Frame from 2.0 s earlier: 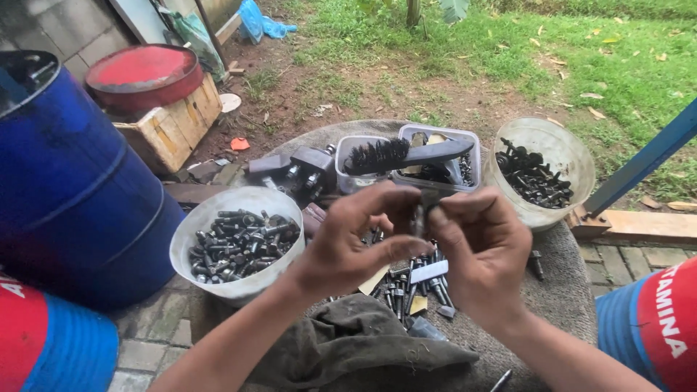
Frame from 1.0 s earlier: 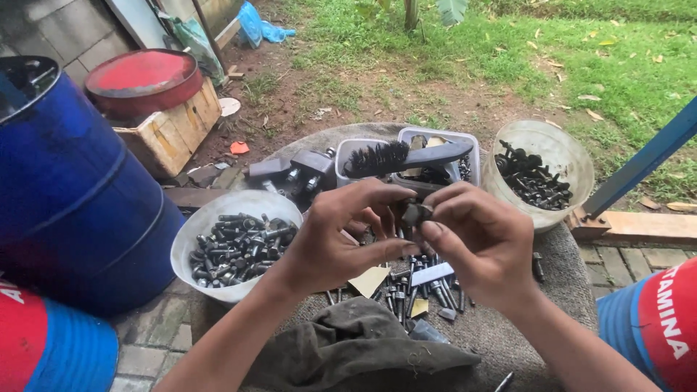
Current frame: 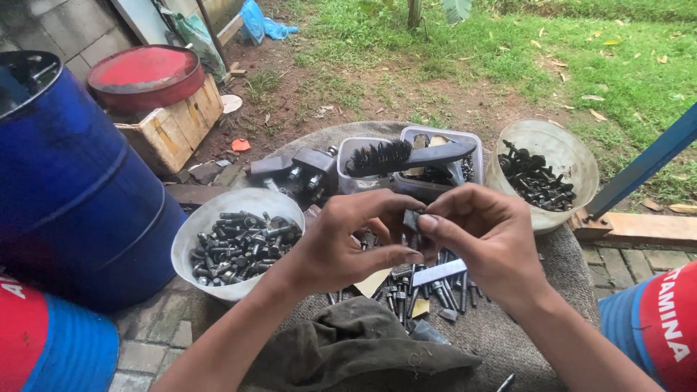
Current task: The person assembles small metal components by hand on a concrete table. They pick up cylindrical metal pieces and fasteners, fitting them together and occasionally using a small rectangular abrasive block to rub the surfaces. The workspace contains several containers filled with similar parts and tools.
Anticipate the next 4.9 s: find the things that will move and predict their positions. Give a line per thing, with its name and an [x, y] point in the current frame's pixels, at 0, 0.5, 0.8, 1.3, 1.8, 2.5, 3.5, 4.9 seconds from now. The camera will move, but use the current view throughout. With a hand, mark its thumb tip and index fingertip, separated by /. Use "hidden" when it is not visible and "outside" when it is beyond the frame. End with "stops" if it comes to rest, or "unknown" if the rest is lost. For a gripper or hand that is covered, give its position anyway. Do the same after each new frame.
small steel bolt: [409, 232] [414, 239] [406, 215] [413, 221] [419, 225] [423, 228] [422, 226] [408, 219]
small dark abrasive piece: [414, 221] [417, 228] [422, 218] [426, 217] [429, 229] [435, 232] [436, 235] [429, 227]
left hand: [416, 260]/[422, 207] [415, 263]/[425, 208] [402, 238]/[418, 197] [409, 237]/[416, 204] [415, 242]/[416, 222] [419, 240]/[417, 223] [418, 238]/[414, 225] [404, 225]/[396, 224]
right hand: [422, 229]/[426, 218] [425, 235]/[432, 223] [431, 230]/[417, 196] [430, 232]/[422, 195] [432, 232]/[430, 212] [436, 224]/[444, 215] [438, 229]/[451, 222] [427, 232]/[442, 231]

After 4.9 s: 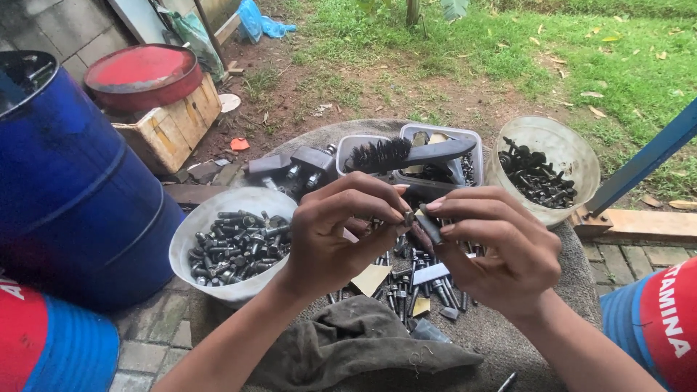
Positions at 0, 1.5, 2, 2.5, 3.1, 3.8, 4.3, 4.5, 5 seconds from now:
small dark abrasive piece: [429, 226] [421, 203] [419, 202] [420, 210] [418, 215] [442, 201] [426, 224] [426, 230] [427, 234]
left hand: [404, 224]/[396, 223] [409, 226]/[404, 211] [412, 225]/[407, 210] [410, 229]/[410, 215] [403, 224]/[401, 207] [409, 233]/[387, 231] [413, 232]/[407, 220] [414, 232]/[403, 228] [416, 234]/[403, 232]
right hand: [427, 231]/[443, 230] [417, 232]/[431, 206] [422, 228]/[426, 210] [424, 232]/[422, 220] [423, 229]/[427, 213] [443, 207]/[446, 167] [427, 227]/[424, 220] [427, 228]/[428, 226] [425, 230]/[430, 226]

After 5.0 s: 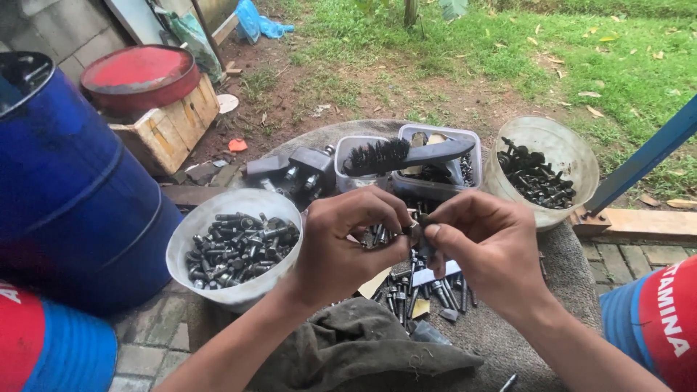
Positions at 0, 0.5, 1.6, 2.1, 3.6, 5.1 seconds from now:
left hand: [414, 237]/[400, 235] [412, 236]/[400, 223] [412, 243]/[403, 225] [413, 246]/[406, 230] [412, 240]/[407, 241] [418, 244]/[385, 244]
right hand: [422, 233]/[428, 228] [419, 235]/[423, 236] [431, 225]/[431, 221] [429, 232]/[430, 227] [428, 234]/[430, 228] [431, 233]/[434, 242]

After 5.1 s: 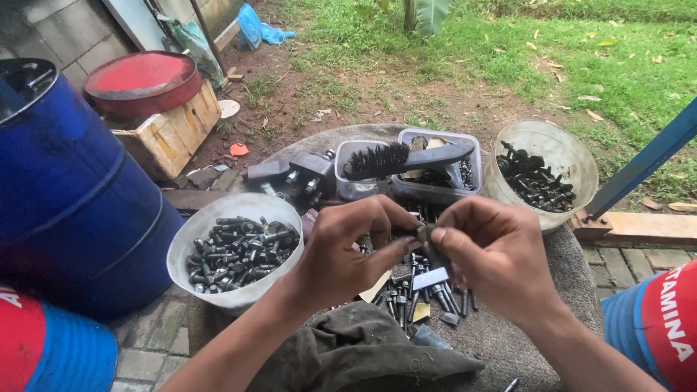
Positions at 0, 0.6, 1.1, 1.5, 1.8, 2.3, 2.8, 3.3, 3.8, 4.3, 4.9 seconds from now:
left hand: [418, 245]/[386, 245] [420, 246]/[374, 248] [414, 244]/[367, 252] [412, 237]/[398, 230] [416, 244]/[412, 226] [409, 242]/[412, 231] [414, 244]/[409, 230] [402, 244]/[407, 231] [410, 244]/[407, 234] [410, 242]/[402, 230] [410, 240]/[397, 227]
right hand: [432, 235]/[435, 243] [431, 231]/[437, 245] [429, 233]/[434, 244] [425, 233]/[425, 231] [429, 233]/[429, 226] [428, 236]/[425, 234] [428, 231]/[427, 228] [425, 235]/[426, 236] [427, 231]/[429, 228] [422, 236]/[425, 234] [421, 238]/[420, 238]

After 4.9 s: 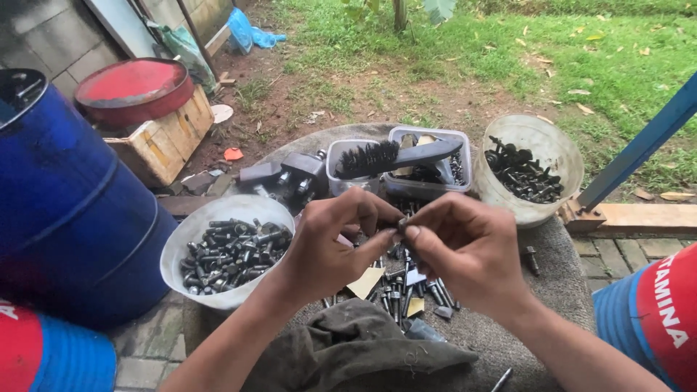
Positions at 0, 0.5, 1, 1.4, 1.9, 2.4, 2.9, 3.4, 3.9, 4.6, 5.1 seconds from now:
small dark abrasive piece: [408, 237] [414, 237] [410, 247] [409, 246] [414, 237] [423, 235] stops
left hand: [398, 235]/[385, 222] [400, 231]/[390, 219] [397, 233]/[375, 230] [399, 234]/[375, 230] [399, 233]/[389, 216] [397, 236]/[398, 220] [402, 241]/[400, 222] [401, 238]/[398, 222] [409, 249]/[401, 232] [408, 244]/[400, 228] [404, 241]/[389, 231]
right hand: [408, 232]/[409, 232] [410, 225]/[414, 225] [402, 234]/[405, 235] [404, 236]/[406, 235] [408, 227]/[412, 226] [419, 226]/[421, 222] [419, 218]/[422, 220] [421, 219]/[426, 221] [420, 219]/[424, 219] [421, 220]/[426, 219] [420, 226]/[424, 227]

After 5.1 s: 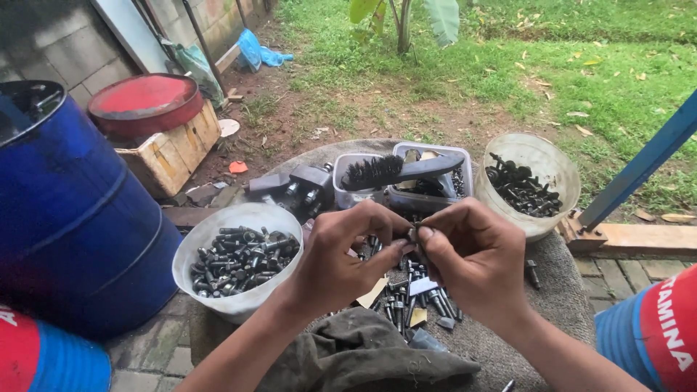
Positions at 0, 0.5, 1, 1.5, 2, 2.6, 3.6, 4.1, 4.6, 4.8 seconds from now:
left hand: [407, 247]/[394, 237] [404, 242]/[391, 235] [398, 239]/[379, 238] stops
right hand: [423, 234]/[426, 235] [420, 231]/[424, 231] [425, 228]/[423, 223] [421, 231]/[419, 226] [421, 228]/[419, 223] [424, 228]/[419, 221] [424, 229]/[419, 222] [425, 227]/[420, 220] [421, 229]/[417, 223] [420, 230]/[416, 225]

